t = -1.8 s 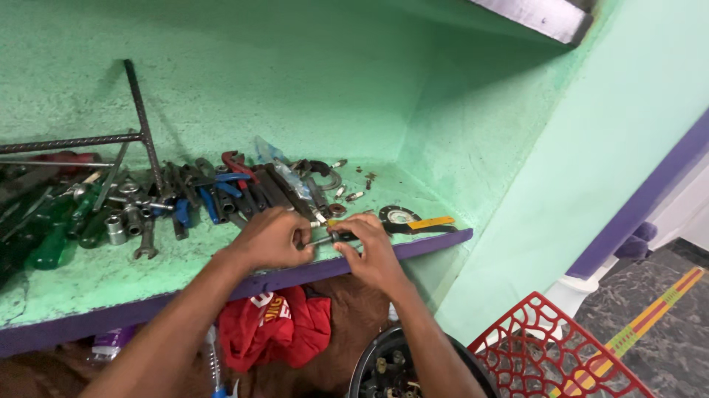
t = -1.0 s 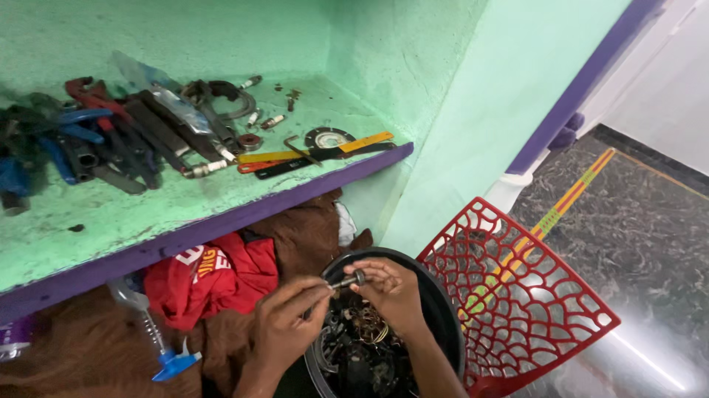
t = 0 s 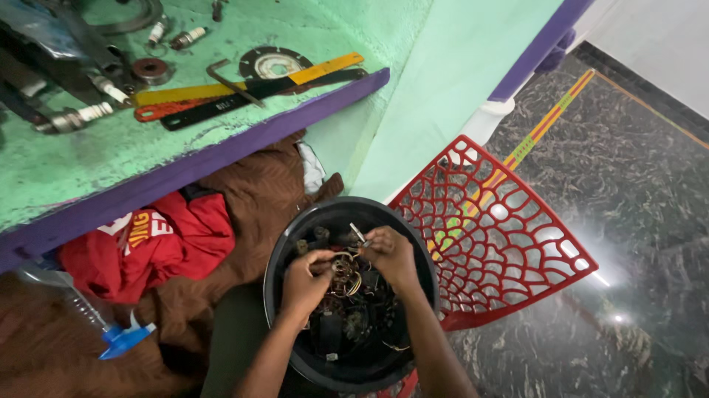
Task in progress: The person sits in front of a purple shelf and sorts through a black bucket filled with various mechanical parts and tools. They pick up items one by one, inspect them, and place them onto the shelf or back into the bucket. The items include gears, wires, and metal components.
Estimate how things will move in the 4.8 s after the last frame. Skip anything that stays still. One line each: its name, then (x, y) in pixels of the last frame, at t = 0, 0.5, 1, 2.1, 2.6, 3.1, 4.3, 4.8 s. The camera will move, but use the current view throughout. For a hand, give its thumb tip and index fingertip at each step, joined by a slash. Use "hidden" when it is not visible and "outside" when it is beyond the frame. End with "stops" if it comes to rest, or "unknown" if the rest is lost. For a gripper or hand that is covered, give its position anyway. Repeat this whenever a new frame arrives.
left hand: (333, 269)/(332, 254) (341, 287)/(337, 273) (339, 309)/(336, 281) (332, 278)/(330, 261) (333, 283)/(329, 270) (327, 279)/(324, 268) (324, 268)/(327, 264) (326, 270)/(328, 269)
right hand: (360, 252)/(367, 240) (366, 268)/(363, 252) (373, 265)/(369, 251) (360, 251)/(367, 248) (353, 253)/(359, 250) (368, 249)/(374, 246) (332, 327)/(322, 322) (335, 291)/(333, 285)

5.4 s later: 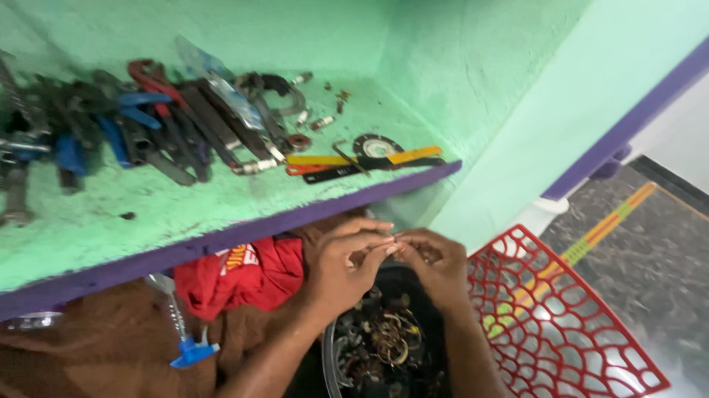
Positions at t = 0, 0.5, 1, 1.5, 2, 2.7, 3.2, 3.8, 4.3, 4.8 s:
curved black part: (275, 83) (275, 83) (275, 83) (274, 83) (291, 66) (332, 156) (377, 238) (397, 309) hidden hidden
left hand: (390, 246)/(390, 239) (253, 52)/(257, 35) (225, 79)/(233, 58) (239, 81)/(244, 65) (264, 101)/(263, 48) (316, 157)/(330, 132) (363, 257)/(363, 254) (388, 332)/(390, 294) (377, 355)/(390, 338) (384, 330)/(381, 329)
right hand: (401, 249)/(398, 239) (338, 133)/(337, 124) (287, 92)/(289, 76) (278, 90)/(280, 79) (299, 78)/(302, 67) (355, 158)/(340, 147) (389, 236)/(383, 220) (404, 320)/(405, 302) (409, 371)/(400, 354) (392, 328)/(392, 318)

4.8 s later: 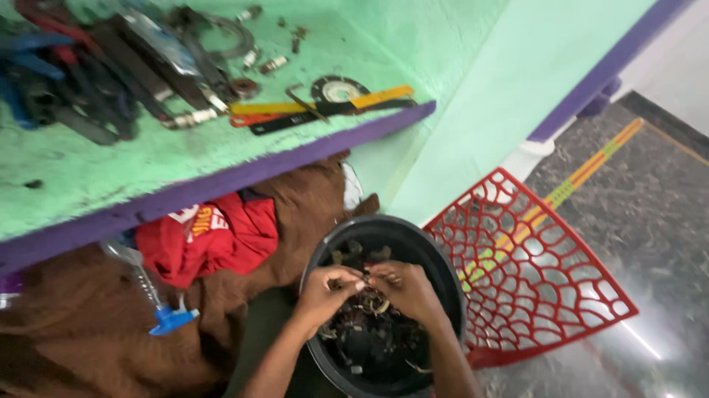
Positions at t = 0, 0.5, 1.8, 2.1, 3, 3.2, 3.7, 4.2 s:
small white spark plug: (249, 13) (249, 13) (263, 18) (273, 8) outside (346, 16) (336, 178) (359, 212)
left hand: (363, 284)/(360, 284) (299, 105)/(270, 108) (189, 14)/outside (187, 10)/outside outside (154, 1)/outside (232, 49)/(241, 17) (351, 224)/(347, 208)
right hand: (372, 281)/(373, 271) (358, 127)/(358, 115) (276, 25)/(266, 21) (268, 6)/outside outside (355, 13)/outside (351, 172)/(342, 162) (368, 210)/(360, 204)

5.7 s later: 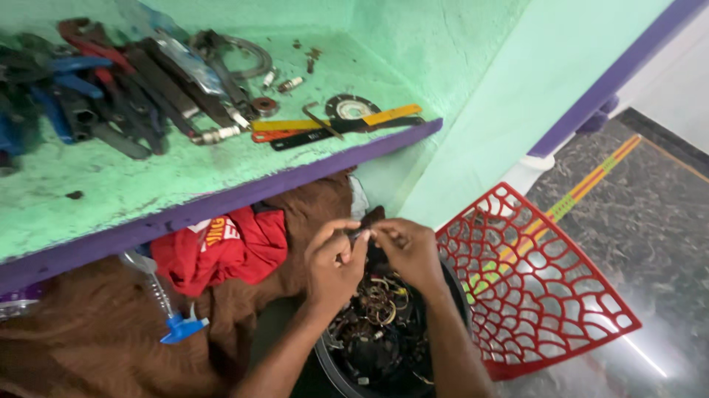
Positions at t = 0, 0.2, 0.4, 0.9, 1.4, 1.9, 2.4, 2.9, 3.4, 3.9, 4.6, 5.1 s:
small white spark plug: (290, 84) (290, 84) (290, 84) (290, 84) (287, 81) (271, 70) (303, 86) (354, 224) (368, 283) (380, 318) hidden hidden
left hand: (366, 235)/(343, 257) (366, 205)/(341, 212) (308, 112)/(303, 105) (239, 57)/(239, 23) (247, 70)/(251, 36) (260, 86)/(254, 58) (290, 111)/(301, 79) (347, 242)/(345, 228) (356, 294)/(362, 279) (375, 313)/(378, 306) (382, 280)/(361, 292) (335, 134)/(330, 120)
right hand: (376, 234)/(375, 227) (372, 201)/(370, 189) (368, 143)/(368, 131) (312, 84)/(291, 71) (299, 89)/(291, 79) (281, 83)/(278, 65) (309, 102)/(307, 86) (358, 230)/(355, 217) (372, 282)/(372, 274) (382, 323)/(386, 315) (382, 276)/(380, 271) (351, 157)/(347, 148)

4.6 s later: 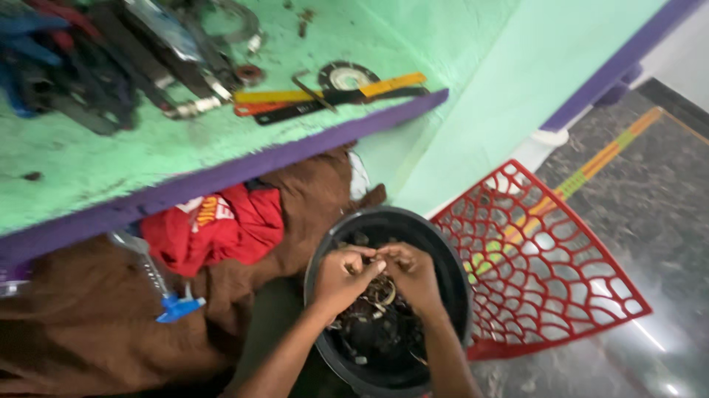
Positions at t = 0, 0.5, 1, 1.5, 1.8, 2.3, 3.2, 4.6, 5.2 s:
small white spark plug: (254, 43) (254, 43) (254, 43) (249, 32) (246, 24) (253, 22) (255, 10) (388, 259) hidden
left hand: (381, 265)/(358, 278) (323, 106)/(317, 89) (210, 7)/outside (210, 8)/outside (203, 5)/outside (239, 46)/(247, 12) (256, 36)/(248, 27) (375, 259)/(376, 259) (378, 290)/(375, 287)
right hand: (382, 259)/(380, 254) (345, 133)/(340, 123) (270, 34)/(270, 32) (261, 27)/(273, 23) (251, 20)/(253, 5) (264, 27)/(267, 2) (254, 32)/(266, 4) (394, 257)/(386, 250) (392, 300)/(390, 295)

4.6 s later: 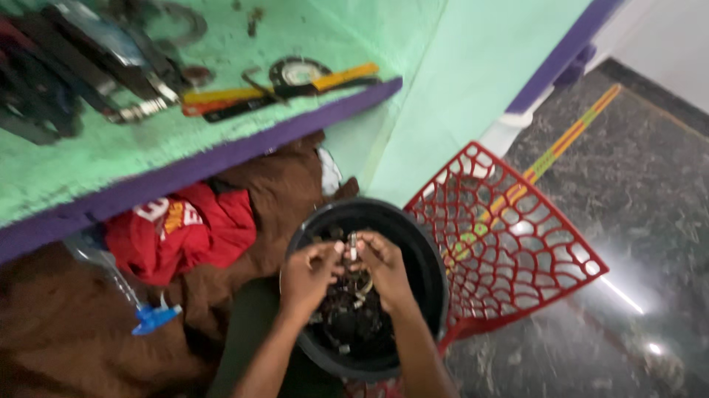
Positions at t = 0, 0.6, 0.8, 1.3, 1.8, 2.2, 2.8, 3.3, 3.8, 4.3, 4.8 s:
small metal bolt: (251, 28) (251, 28) (251, 28) (251, 28) (251, 28) (251, 28) (226, 11) outside (203, 18) (178, 7) outside
left hand: (338, 248)/(341, 248) (350, 280)/(347, 278) (349, 282)/(347, 281) (357, 275)/(343, 286) (318, 169)/(317, 157) (182, 14)/outside (192, 28)/(196, 2) (188, 40)/outside (188, 34)/outside (162, 11)/outside (190, 26)/outside
right hand: (359, 244)/(351, 239) (367, 289)/(365, 285) (368, 283)/(367, 279) (365, 274)/(365, 270) (361, 155)/(358, 149) (260, 16)/(261, 3) (253, 39)/(256, 28) (211, 7)/outside (206, 26)/outside (201, 24)/(202, 13) (221, 14)/(213, 3)

